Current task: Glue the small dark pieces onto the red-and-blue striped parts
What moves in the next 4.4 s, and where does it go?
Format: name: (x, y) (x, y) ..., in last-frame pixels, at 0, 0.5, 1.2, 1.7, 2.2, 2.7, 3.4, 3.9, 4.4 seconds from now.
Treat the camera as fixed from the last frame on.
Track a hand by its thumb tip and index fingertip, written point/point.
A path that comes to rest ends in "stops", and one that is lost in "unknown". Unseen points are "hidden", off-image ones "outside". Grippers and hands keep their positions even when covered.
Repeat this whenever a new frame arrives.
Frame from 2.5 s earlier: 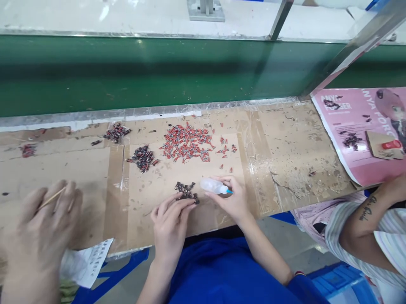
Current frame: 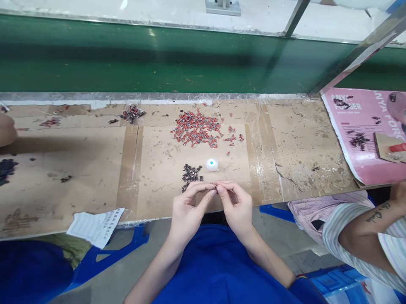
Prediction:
glue bottle with blue tip: (212, 165) (212, 165) (212, 165) (212, 165) (214, 166) (246, 174) stops
small dark piece: (215, 187) (220, 189) (219, 191) (267, 170) (272, 169) stops
red-and-blue striped part: (218, 187) (222, 189) (223, 191) (272, 169) (276, 170) stops
left hand: (216, 190)/(216, 188) (219, 191)/(221, 190) (218, 192)/(220, 190) (211, 181)/(217, 176) (182, 168)/(185, 168) (215, 180)/(218, 181) (214, 178)/(216, 179) stops
right hand: (218, 186)/(212, 188) (225, 190)/(218, 189) (222, 192)/(218, 193) (274, 172)/(270, 170) (204, 176)/(212, 158) (246, 179)/(246, 174) (240, 174)/(240, 177) stops

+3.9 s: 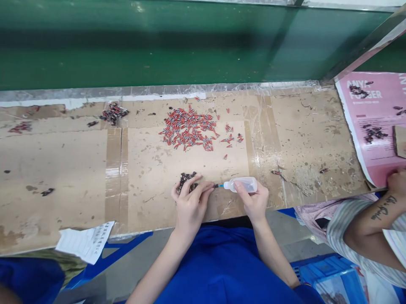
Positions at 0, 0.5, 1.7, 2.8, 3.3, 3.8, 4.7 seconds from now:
glue bottle with blue tip: (243, 185) (243, 185) (217, 186) stops
small dark piece: (216, 186) (216, 186) (198, 192) (208, 199) (212, 198) (214, 200) (264, 175)
red-and-blue striped part: (225, 157) (225, 157) (225, 157) (208, 211) (213, 204) (216, 203) (268, 176)
left hand: (209, 185)/(212, 186) (209, 184)/(212, 186) (190, 197)/(196, 195) (206, 213)/(207, 205) (209, 210)/(212, 203) (211, 213)/(215, 207) (203, 201)/(209, 192)
right hand: (234, 181)/(233, 183) (235, 182)/(235, 184) (226, 181)/(221, 164) (207, 212)/(204, 204) (212, 209)/(210, 206) (214, 211)/(212, 210) (269, 183)/(267, 178)

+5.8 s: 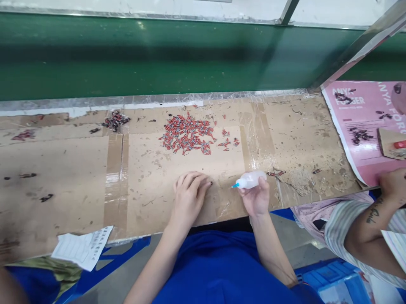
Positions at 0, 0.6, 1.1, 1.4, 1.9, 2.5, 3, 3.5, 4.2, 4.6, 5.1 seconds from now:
glue bottle with blue tip: (251, 180) (237, 181) (235, 180) (236, 180) (238, 179) (220, 180) stops
small dark piece: (211, 183) (210, 181) (209, 181) (210, 181) (209, 181) (195, 190) (190, 194) (190, 207) (194, 214) (193, 214) (241, 192)
red-and-blue striped part: hidden hidden hidden hidden (227, 148) (227, 148) (225, 147) (196, 206) (199, 209) (197, 212) (245, 191)
left hand: (208, 181)/(209, 178) (207, 182)/(209, 182) (206, 180)/(206, 180) (206, 179)/(207, 182) (205, 180)/(207, 181) (192, 190)/(196, 189) (188, 194)/(190, 190) (187, 205)/(192, 200) (196, 213)/(198, 209) (194, 213)/(195, 208) (211, 203)/(204, 181)
right hand: (258, 174)/(244, 177) (231, 180)/(230, 178) (229, 179)/(228, 179) (231, 178)/(230, 178) (234, 177)/(234, 178) (222, 178)/(224, 159) (224, 148)/(226, 152) (199, 205)/(191, 204) (201, 205)/(195, 205) (200, 209)/(193, 211) (248, 192)/(242, 192)

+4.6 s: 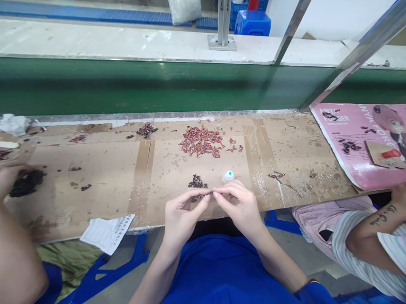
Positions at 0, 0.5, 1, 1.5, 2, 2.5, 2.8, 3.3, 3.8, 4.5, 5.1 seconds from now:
glue bottle with blue tip: (228, 177) (228, 177) (228, 176) (246, 174) (239, 175) (235, 176) (236, 176) (237, 176) (224, 178) stops
small dark piece: (211, 193) (246, 184) (272, 174) (272, 174) hidden hidden hidden hidden hidden hidden hidden
red-and-blue striped part: (213, 192) (250, 184) (276, 174) (276, 174) hidden hidden hidden hidden hidden hidden hidden
small dark piece: hidden hidden (205, 186) (213, 184) (214, 183) (214, 183) (214, 183) (214, 183) (207, 182) (206, 186) (208, 188)
left hand: (209, 196)/(210, 193) (222, 191)/(216, 175) (204, 185)/(203, 188) (210, 185)/(214, 182) (209, 183)/(212, 181) (209, 182)/(212, 183) (209, 183)/(212, 183) (208, 182)/(212, 183) (204, 184)/(209, 181) (203, 190)/(204, 187) (207, 191)/(207, 188)
right hand: (214, 193)/(208, 194) (252, 186)/(247, 186) (221, 183)/(224, 173) (242, 177)/(242, 174) (233, 177)/(234, 178) (230, 177)/(230, 179) (231, 177)/(231, 178) (231, 177)/(232, 179) (217, 184)/(224, 172) (227, 149)/(226, 151) (226, 147)/(225, 148)

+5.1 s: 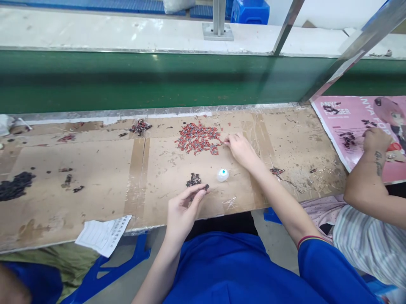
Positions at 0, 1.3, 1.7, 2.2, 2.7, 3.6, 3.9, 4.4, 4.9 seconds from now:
glue bottle with blue tip: (223, 175) (223, 175) (223, 175) (223, 175) (223, 175) (232, 178) (252, 177) (258, 177) (241, 177)
small dark piece: (207, 187) (217, 197) (217, 195) (215, 195) (263, 170) hidden hidden hidden hidden
red-and-blue striped part: (223, 143) (219, 196) (219, 193) (217, 193) (267, 170) hidden hidden hidden hidden
bunch of red-and-blue striped parts: (205, 147) (205, 147) (205, 147) (205, 147) (205, 147) (217, 152) stops
small dark piece: hidden hidden hidden hidden hidden hidden (195, 175) (207, 174) (215, 180)
left hand: (206, 190)/(205, 187) (219, 199)/(219, 196) (215, 198)/(218, 195) (214, 198)/(217, 193) (218, 175)/(216, 163) (208, 151)/(209, 150) (193, 174)/(190, 177) (204, 174)/(209, 175) (212, 181)/(215, 180)
right hand: (225, 143)/(224, 144) (222, 199)/(216, 201) (221, 194)/(215, 196) (219, 195)/(214, 196) (268, 173)/(266, 171) (224, 185)/(225, 172) (251, 180)/(247, 172) (255, 175)/(250, 175) (236, 174)/(235, 178)

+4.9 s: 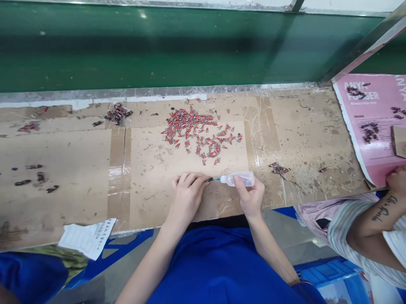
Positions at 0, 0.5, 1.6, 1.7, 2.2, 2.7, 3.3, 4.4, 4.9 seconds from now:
glue bottle with blue tip: (239, 179) (235, 179) (241, 178) (247, 176) (214, 182) stops
small dark piece: (210, 179) (210, 179) (211, 179) (210, 179) (190, 186) (190, 188) (200, 208) (209, 206) (209, 206)
red-and-blue striped part: (217, 161) (217, 161) (217, 161) (217, 161) (217, 161) (217, 161) (203, 206) (212, 204) (213, 204)
left hand: (205, 181)/(210, 179) (205, 177)/(210, 180) (205, 177)/(210, 180) (204, 178)/(210, 178) (183, 185)/(190, 185) (185, 190)/(190, 188) (197, 209)/(202, 208) (208, 210)/(213, 206) (207, 210)/(213, 206)
right hand: (233, 176)/(232, 179) (228, 176)/(227, 179) (236, 175)/(234, 178) (240, 175)/(239, 172) (215, 192)/(214, 168) (218, 159)/(217, 161) (207, 206)/(199, 205) (212, 206)/(211, 204) (212, 206)/(210, 203)

